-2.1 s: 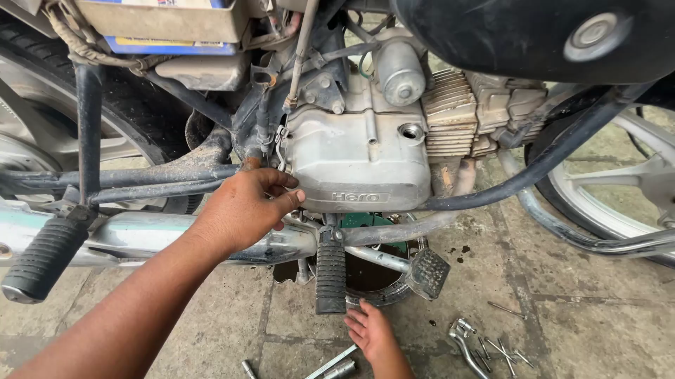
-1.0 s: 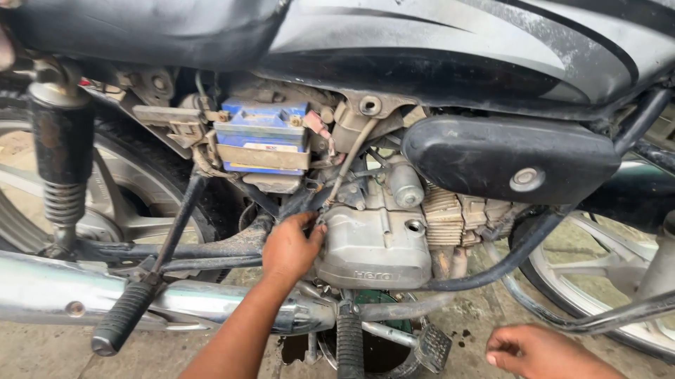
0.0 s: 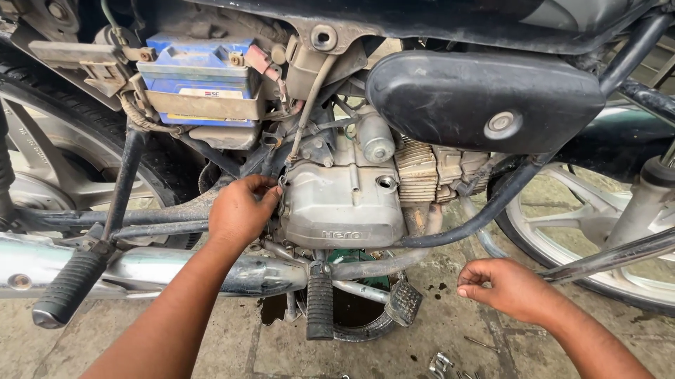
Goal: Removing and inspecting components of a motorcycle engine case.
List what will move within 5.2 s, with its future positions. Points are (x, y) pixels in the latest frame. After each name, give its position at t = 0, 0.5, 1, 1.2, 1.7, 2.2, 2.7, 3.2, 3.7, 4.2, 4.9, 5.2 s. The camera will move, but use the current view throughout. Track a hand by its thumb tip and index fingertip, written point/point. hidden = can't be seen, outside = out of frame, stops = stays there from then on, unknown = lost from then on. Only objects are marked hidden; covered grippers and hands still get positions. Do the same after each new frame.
left hand: (282, 191)/(273, 187) (282, 193)/(274, 189) (284, 190)/(277, 182) stops
right hand: (456, 293)/(463, 287) (455, 295)/(463, 289) (462, 295)/(472, 294) (465, 296)/(474, 297) (458, 298)/(468, 294) (458, 297)/(468, 295) (449, 292)/(458, 288) (397, 231)/(418, 192) (374, 241)/(384, 182) (416, 215)/(422, 203) (362, 229)/(386, 181) (359, 220)/(386, 182)

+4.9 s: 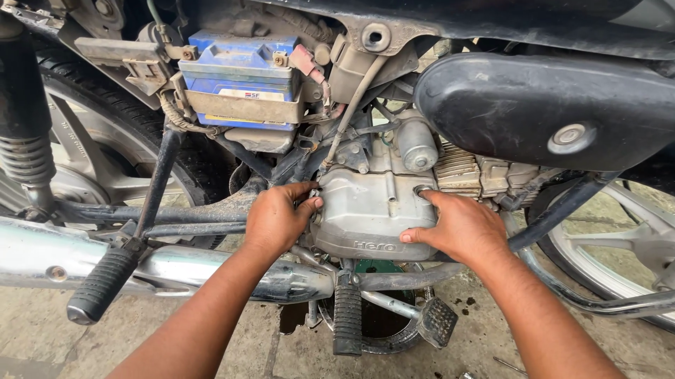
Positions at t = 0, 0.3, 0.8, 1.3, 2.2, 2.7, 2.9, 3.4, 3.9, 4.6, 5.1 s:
left hand: (321, 203)/(315, 185) (322, 202)/(314, 186) (318, 205)/(314, 184) (320, 201)/(312, 195) (315, 202)/(309, 197) (310, 237)/(306, 248) (317, 240)/(321, 250) (305, 231)/(294, 243) (307, 243)/(309, 234) (318, 206)/(394, 217) (279, 238)/(291, 236)
right hand: (399, 245)/(425, 193) (397, 235)/(425, 194) (429, 198)/(428, 192) (420, 197)/(425, 195) (416, 204)/(427, 194) (453, 211)/(465, 215) (469, 221)/(466, 217) (465, 214)/(469, 221) (481, 213)/(472, 203) (383, 317)/(371, 249) (434, 235)/(452, 190)

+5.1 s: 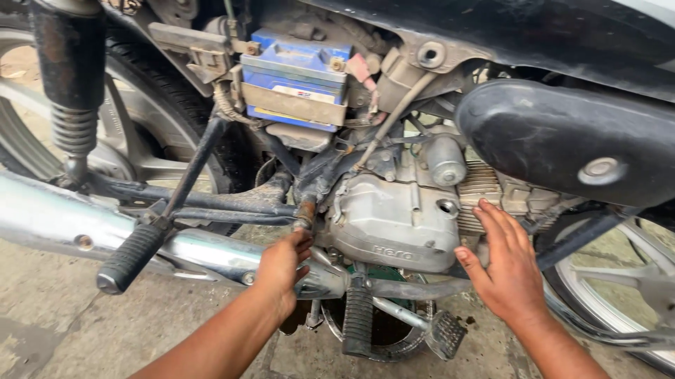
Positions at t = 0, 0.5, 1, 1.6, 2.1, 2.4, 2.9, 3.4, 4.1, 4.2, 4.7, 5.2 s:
beige clutch cable: (392, 118) (392, 118) (392, 118) (392, 118) (392, 118) (392, 118) (392, 118) (392, 118) (403, 127) stops
left hand: (300, 233)/(311, 233) (319, 233)/(325, 236) (322, 224)/(323, 237) (311, 225)/(324, 238) (344, 222)/(335, 231) (358, 208)/(338, 220) (355, 192)/(353, 182) (358, 194)/(356, 181) (348, 206)/(348, 189) (352, 208)/(352, 192) (352, 200)/(346, 190) (339, 201)/(343, 197)
right hand: (457, 249)/(480, 207) (443, 247)/(464, 205) (444, 249)/(466, 206) (427, 259)/(447, 211) (443, 263)/(466, 212) (464, 264)/(490, 216) (475, 270)/(498, 220) (383, 236)/(388, 200) (373, 191)/(361, 185) (371, 192)/(363, 187) (366, 198)/(367, 186) (382, 194)/(373, 192)

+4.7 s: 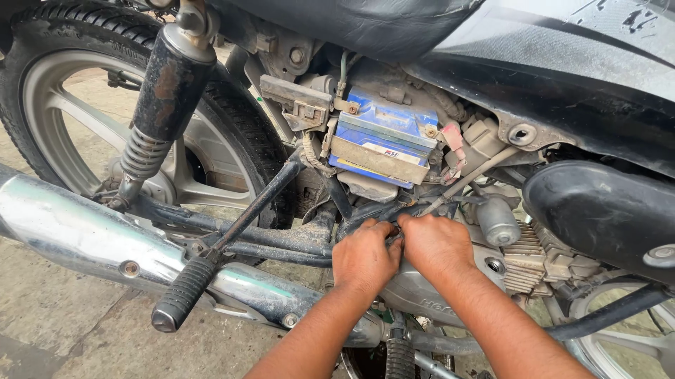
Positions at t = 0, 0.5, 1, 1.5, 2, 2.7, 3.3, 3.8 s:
beige clutch cable: (466, 180) (464, 183) (460, 182) (471, 179) (468, 177) (476, 187) (506, 200) (508, 220)
left hand: (399, 244)/(391, 234) (383, 243)/(384, 239) (403, 236)/(394, 236) (410, 234)/(402, 230) (403, 232)/(397, 233) (414, 251)/(405, 246) (421, 311)/(431, 325) (424, 331)/(434, 348)
right hand: (409, 243)/(409, 232) (425, 241)/(414, 238) (424, 222)/(430, 226) (421, 210)/(425, 217) (418, 208)/(425, 214) (419, 228)/(422, 233) (423, 288)/(421, 303) (436, 287)/(431, 294)

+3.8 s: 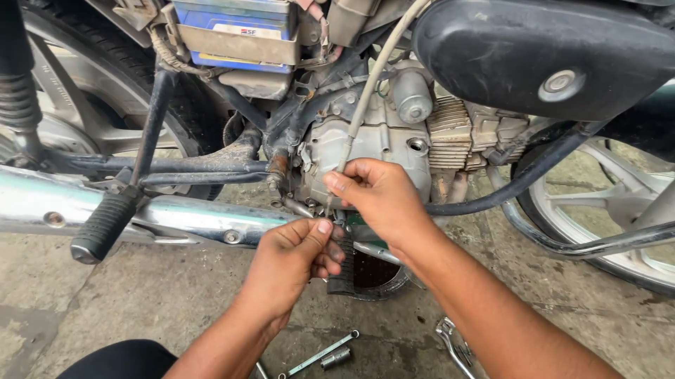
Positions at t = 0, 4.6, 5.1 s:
beige clutch cable: (369, 88) (465, 109) (472, 108)
right hand: (327, 181)/(330, 190) (361, 278)/(360, 284) (398, 282)/(386, 300)

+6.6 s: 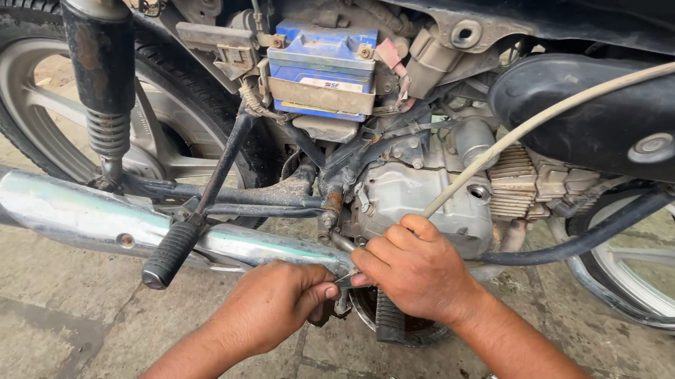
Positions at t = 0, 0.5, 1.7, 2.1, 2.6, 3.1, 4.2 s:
beige clutch cable: (517, 135) (517, 137) (524, 149) (522, 152) (533, 146) (534, 139) (539, 139)
left hand: (338, 292)/(330, 301) (336, 280)/(334, 298) (338, 295)/(329, 311) (337, 285)/(324, 307) (336, 284)/(331, 299) (346, 290)/(341, 306) (326, 284)/(317, 301)
right hand: (353, 282)/(358, 255) (354, 274)/(355, 249) (353, 285)/(359, 262) (352, 279)/(358, 258) (355, 277)/(357, 253) (366, 286)/(359, 260) (353, 287)/(355, 262)

